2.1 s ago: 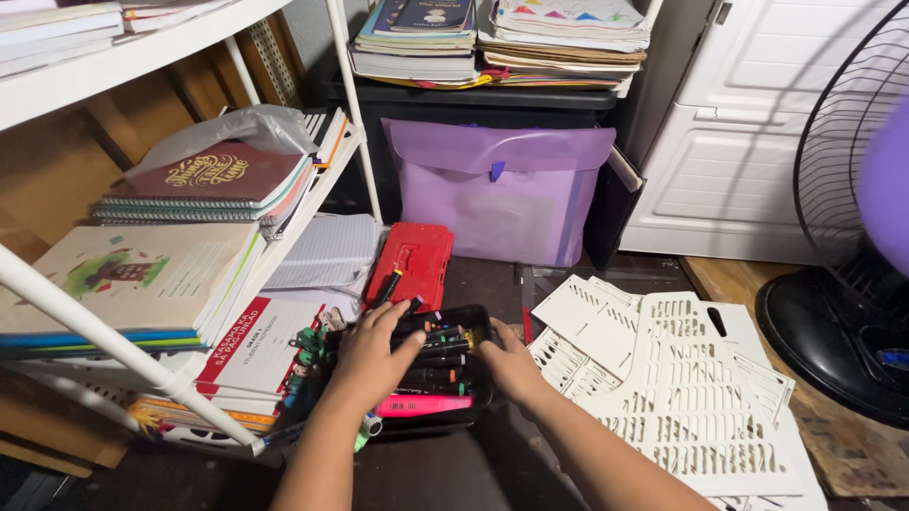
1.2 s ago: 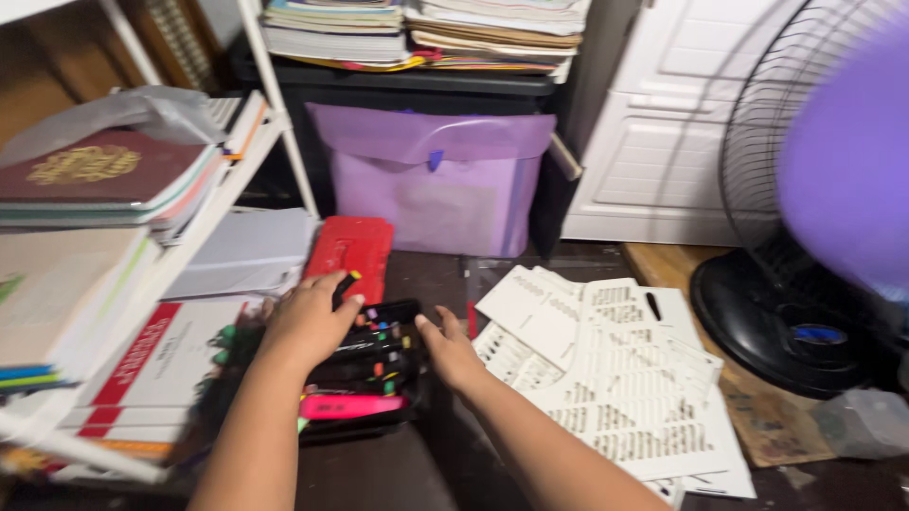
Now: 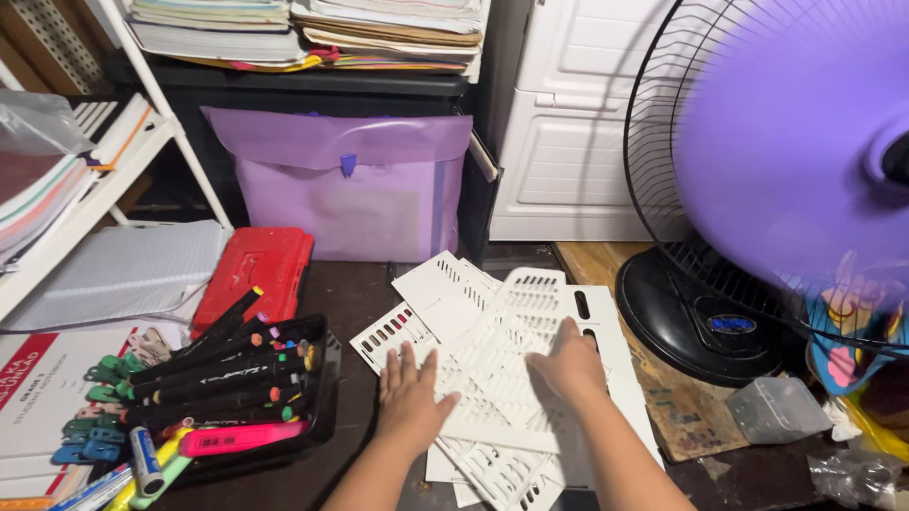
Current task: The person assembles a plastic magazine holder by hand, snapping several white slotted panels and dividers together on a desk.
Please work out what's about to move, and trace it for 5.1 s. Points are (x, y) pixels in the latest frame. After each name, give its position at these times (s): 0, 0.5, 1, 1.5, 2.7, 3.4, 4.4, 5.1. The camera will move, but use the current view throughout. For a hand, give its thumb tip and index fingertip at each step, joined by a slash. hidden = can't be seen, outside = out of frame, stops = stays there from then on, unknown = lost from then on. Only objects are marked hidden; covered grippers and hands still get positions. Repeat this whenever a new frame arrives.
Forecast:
white slotted tapered side panel: (504, 369) (473, 351) (481, 311) (341, 278) (362, 300) (270, 293) (208, 298) (371, 320)
narrow white front strip panel: (447, 298) (447, 298) (447, 298) (478, 339) (489, 327) (471, 341) (302, 293) (302, 293)
white rectangular slotted back panel: (454, 412) (459, 445) (459, 445) (459, 445) (489, 397) (500, 409) (502, 358) (509, 354)
left hand: (459, 393)/(431, 347) (421, 377)/(390, 338) (410, 357)/(417, 341) (363, 332)/(349, 327) (368, 354)/(351, 340) (300, 344)/(289, 315) (266, 371)/(260, 334) (369, 370)/(364, 331)
right hand: (528, 359)/(568, 323) (524, 385)/(545, 345) (544, 337)/(551, 282) (476, 378)/(517, 317) (528, 363)/(554, 314) (526, 381)/(529, 319) (494, 316)/(524, 289) (595, 343)/(607, 345)

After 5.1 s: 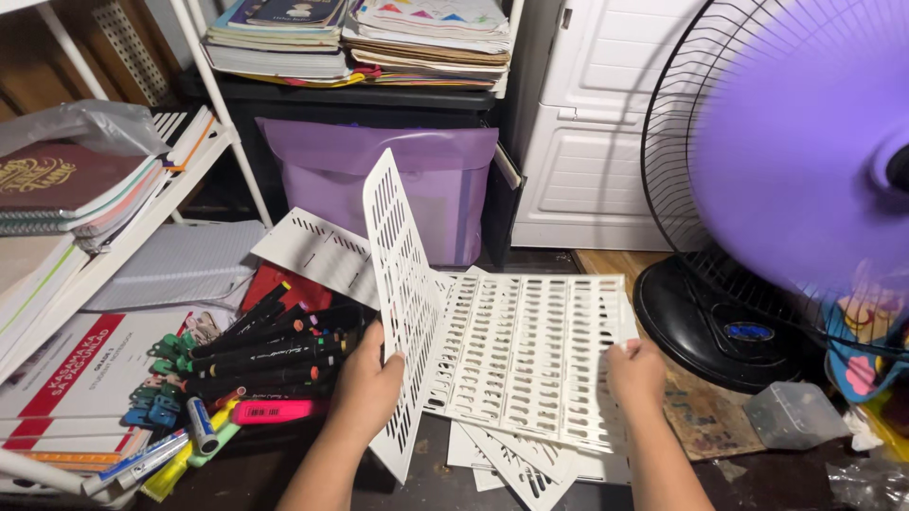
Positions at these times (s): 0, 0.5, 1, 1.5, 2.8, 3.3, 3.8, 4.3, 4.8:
white slotted tapered side panel: (403, 305) (368, 288) (404, 278) (357, 266) (406, 293) (419, 287) (420, 286) (369, 267) (410, 288)
white rectangular slotted back panel: (528, 355) (565, 274) (573, 273) (536, 355) (536, 376) (522, 373) (527, 355) (553, 264) (513, 258)
left hand: (398, 355)/(395, 319) (360, 357)/(360, 313) (392, 321)/(389, 292) (326, 293)/(343, 270) (399, 308)/(404, 287) (422, 317)/(421, 293) (415, 335)/(421, 314) (382, 335)/(380, 348) (410, 339)/(396, 328)
right hand: (612, 348)/(625, 351) (668, 303)/(680, 301) (668, 307)/(681, 305) (635, 350)/(636, 341) (645, 387)/(652, 354) (627, 394)/(635, 357) (617, 353)/(617, 333) (644, 292)/(651, 275) (587, 285)/(585, 269)

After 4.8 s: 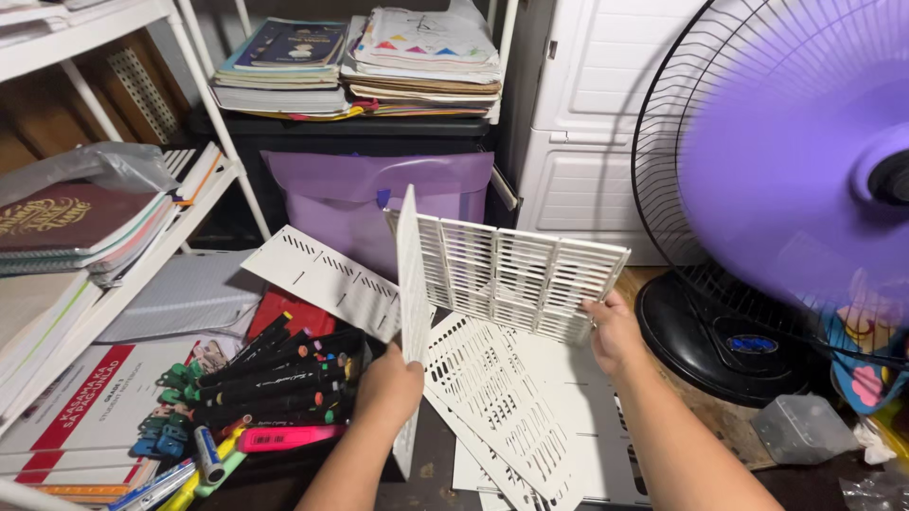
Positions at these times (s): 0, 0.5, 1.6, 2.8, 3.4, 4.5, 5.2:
white slotted tapered side panel: (411, 312) (415, 314) (406, 303) (369, 301) (412, 321) (407, 330) (414, 322)
white rectangular slotted back panel: (511, 280) (518, 273) (507, 383) (520, 301) (520, 272) (463, 277) (463, 277)
left hand: (412, 364)/(398, 352) (413, 355)/(410, 341) (404, 340)/(391, 331) (390, 350)/(390, 339) (413, 357)/(407, 342) (413, 381)/(397, 349) (417, 383)/(395, 346)
right hand: (585, 304)/(583, 288) (596, 304)/(588, 300) (590, 388)/(597, 365) (626, 314)/(634, 287) (598, 308)/(598, 286) (536, 364)/(565, 332) (630, 398)/(648, 404)

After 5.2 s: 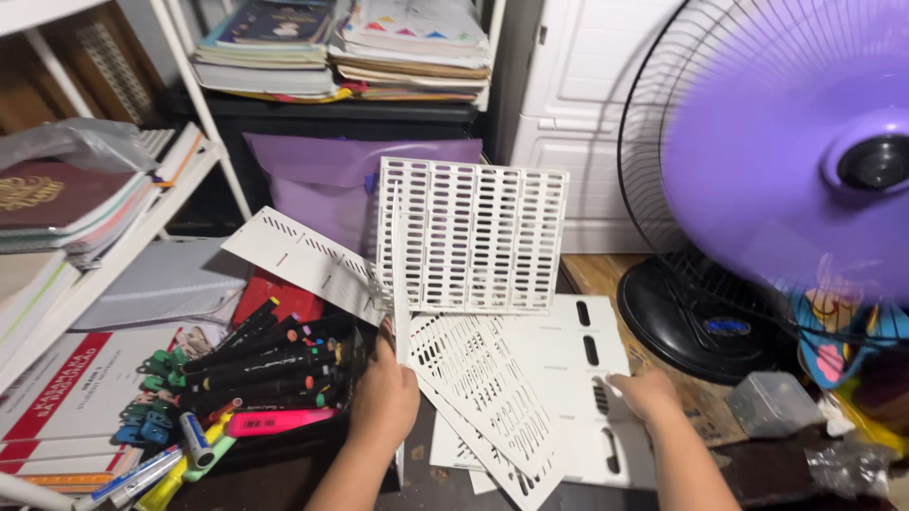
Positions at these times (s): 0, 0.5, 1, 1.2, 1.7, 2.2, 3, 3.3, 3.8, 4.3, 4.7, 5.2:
white slotted tapered side panel: (401, 305) (402, 308) (372, 289) (331, 270) (361, 277) (386, 322) (537, 394) (497, 390) (507, 385) (498, 382) (554, 310) (588, 314)
white rectangular slotted back panel: (469, 237) (469, 237) (469, 237) (469, 237) (469, 237) (469, 237) (469, 237) (469, 237) (469, 237) (469, 237) (469, 237) (454, 335)
white base panel with oval holes: (561, 383) (561, 377) (578, 255) (455, 304) (487, 411) (528, 425) (509, 407) stops
left hand: (403, 365)/(381, 328) (403, 361)/(399, 350) (380, 337)/(368, 316) (352, 318)/(339, 306) (363, 331)/(357, 308) (390, 355)/(379, 331) (515, 449)/(517, 404) (437, 385)/(420, 347) (458, 396)/(443, 349) (469, 444)/(422, 392) (456, 400)/(471, 363) (481, 407)/(470, 387)
right hand: (609, 380)/(626, 386) (620, 365)/(625, 350) (591, 253)/(594, 191) (537, 348)/(522, 289) (535, 475)/(532, 472) (519, 412)/(535, 370) (533, 404)/(529, 388) (520, 402)/(518, 367) (562, 371)/(574, 371) (515, 382)/(515, 389) (543, 346)/(560, 296) (599, 352)/(617, 307)

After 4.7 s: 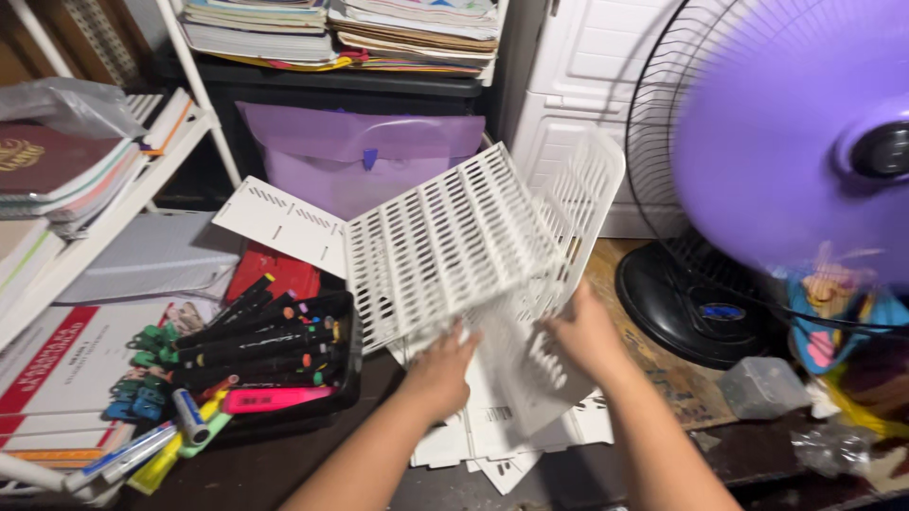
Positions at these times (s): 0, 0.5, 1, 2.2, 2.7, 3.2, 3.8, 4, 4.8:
white slotted tapered side panel: (557, 291) (590, 296) (599, 288) (528, 261) (551, 287) (555, 276) (472, 283) (456, 277) (464, 260)
white rectangular slotted back panel: (447, 248) (458, 313) (468, 316) (348, 258) (368, 264) stops
white base panel with oval holes: (497, 397) (497, 397) (497, 397) (497, 397) (492, 379) (488, 395) (510, 389) stops
left hand: (455, 378)/(470, 342) (479, 385)/(468, 365) (442, 371)/(458, 333) (285, 282)/(300, 248) (477, 427)/(473, 378) (477, 410)/(458, 371) (383, 303)/(387, 261) (348, 286)/(342, 253) (365, 317)/(359, 297)
right hand: (545, 326)/(563, 277) (600, 334)/(620, 289) (605, 330)/(625, 287) (558, 311)/(559, 288) (555, 322)/(569, 283) (567, 299)/(566, 262) (513, 288)/(490, 275) (495, 297)/(485, 263) (511, 292)/(512, 266)

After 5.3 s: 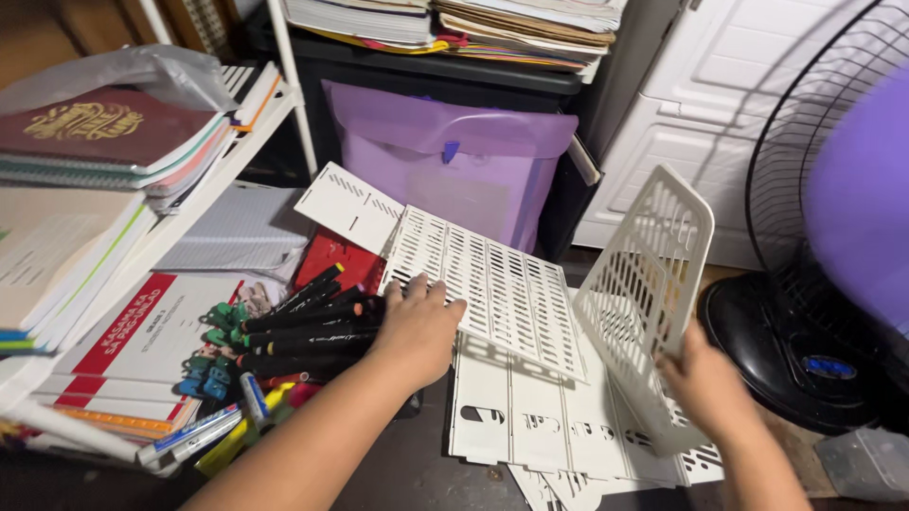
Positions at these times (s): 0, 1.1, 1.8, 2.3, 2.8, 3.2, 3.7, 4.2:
white slotted tapered side panel: (642, 298) (664, 310) (618, 291) (620, 288) (809, 270) (872, 276) (865, 274) (731, 298)
white rectangular slotted back panel: (483, 291) (529, 364) (514, 354) (518, 356) (557, 326) (592, 203) (542, 322) (537, 358)
left hand: (438, 338)/(459, 303) (553, 433)/(530, 356) (543, 419)/(519, 345) (536, 451)/(526, 362) (513, 361)/(527, 344) (458, 178)/(461, 178) (465, 255)/(466, 260) (506, 275)/(504, 274)
right hand: (667, 355)/(687, 337) (658, 365)/(680, 320) (627, 333)/(638, 297) (625, 333)/(639, 305) (774, 380)/(801, 328) (799, 377)/(833, 339) (789, 376)/(811, 327) (716, 388)/(713, 360)

